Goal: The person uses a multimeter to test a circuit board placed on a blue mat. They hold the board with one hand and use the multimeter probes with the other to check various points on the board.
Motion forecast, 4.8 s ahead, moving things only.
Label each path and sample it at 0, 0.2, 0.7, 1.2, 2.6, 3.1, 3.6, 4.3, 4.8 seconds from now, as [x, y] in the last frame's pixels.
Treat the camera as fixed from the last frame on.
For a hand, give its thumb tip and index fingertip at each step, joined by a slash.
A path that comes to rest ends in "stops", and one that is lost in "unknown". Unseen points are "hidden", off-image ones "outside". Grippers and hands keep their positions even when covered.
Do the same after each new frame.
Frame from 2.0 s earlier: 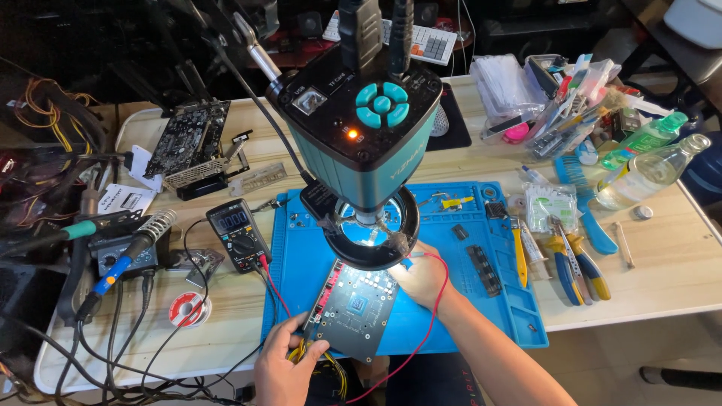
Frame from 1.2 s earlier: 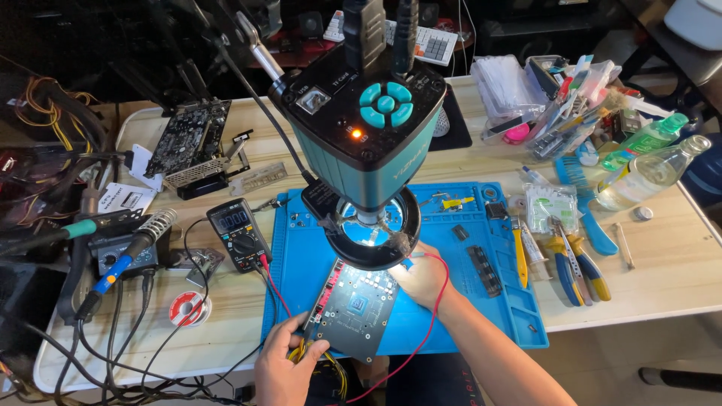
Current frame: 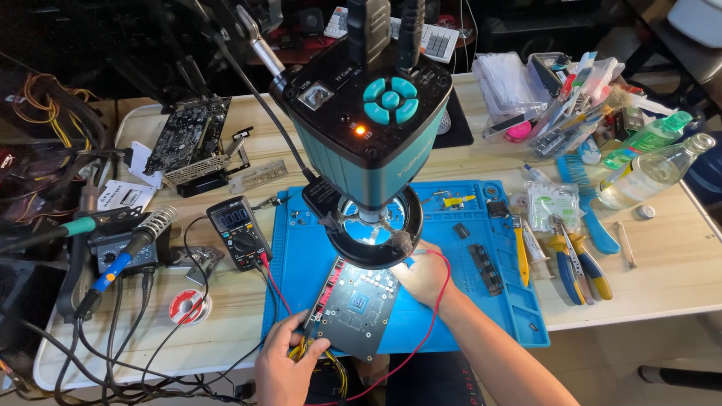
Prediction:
left hand: [325, 341]/[305, 311] [325, 341]/[305, 311] [325, 341]/[306, 310] [329, 341]/[308, 308] outside outside outside [5, 364]/outside outside

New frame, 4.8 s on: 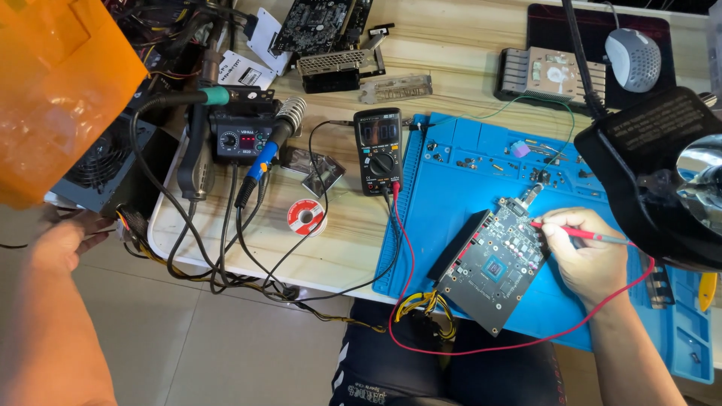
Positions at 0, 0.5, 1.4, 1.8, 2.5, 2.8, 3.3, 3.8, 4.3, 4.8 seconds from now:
red multimeter probe: [579, 233] [579, 233] [582, 233] [560, 232] [574, 231] [551, 226] [544, 220] [555, 224] [567, 229] [572, 231]
left hand: [101, 218]/[80, 205] [98, 214]/[77, 209] [97, 212]/[80, 205] [124, 147]/[114, 140] [106, 201]/[86, 210] [95, 124]/[117, 157] [137, 199]/[148, 205] unknown
right hand: [547, 222]/[545, 229] [547, 222]/[546, 229] [549, 222]/[548, 229] [541, 221]/[541, 226] [547, 224]/[545, 231] [533, 217]/[536, 210] [536, 213]/[551, 192] [539, 213]/[547, 199] [541, 220]/[539, 208] [548, 221]/[548, 229]

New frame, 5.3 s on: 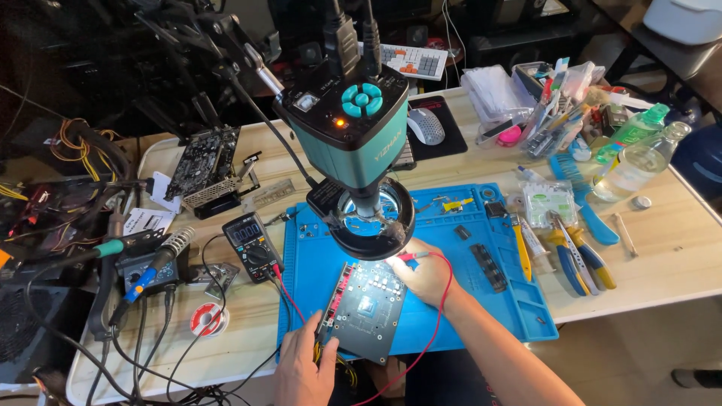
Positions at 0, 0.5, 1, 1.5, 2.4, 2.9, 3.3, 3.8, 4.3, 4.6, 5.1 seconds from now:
right hand: [387, 255]/[393, 264] [388, 261]/[381, 251] [387, 259]/[380, 252] [386, 252]/[384, 228] [390, 255]/[390, 228] [392, 249]/[387, 236] [395, 252]/[385, 254] [394, 252]/[397, 270] [392, 252]/[395, 267] [392, 253]/[394, 267] [391, 252]/[390, 260]

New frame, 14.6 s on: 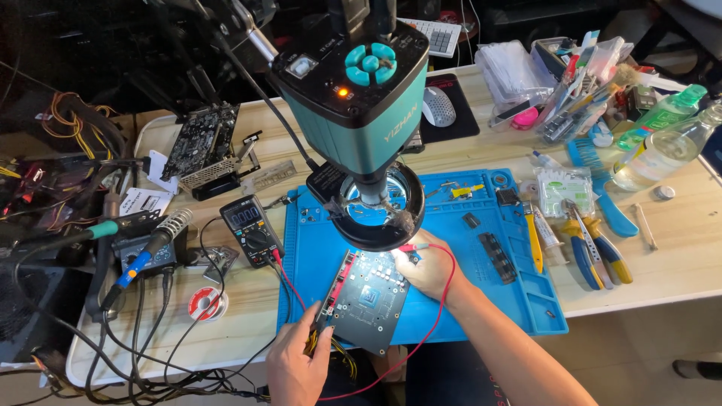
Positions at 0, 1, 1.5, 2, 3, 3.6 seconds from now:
left hand: [329, 329]/[317, 303] [329, 331]/[317, 302] [329, 330]/[317, 302] [330, 330]/[317, 302] [332, 334]/[317, 303] [340, 348]/[316, 303]

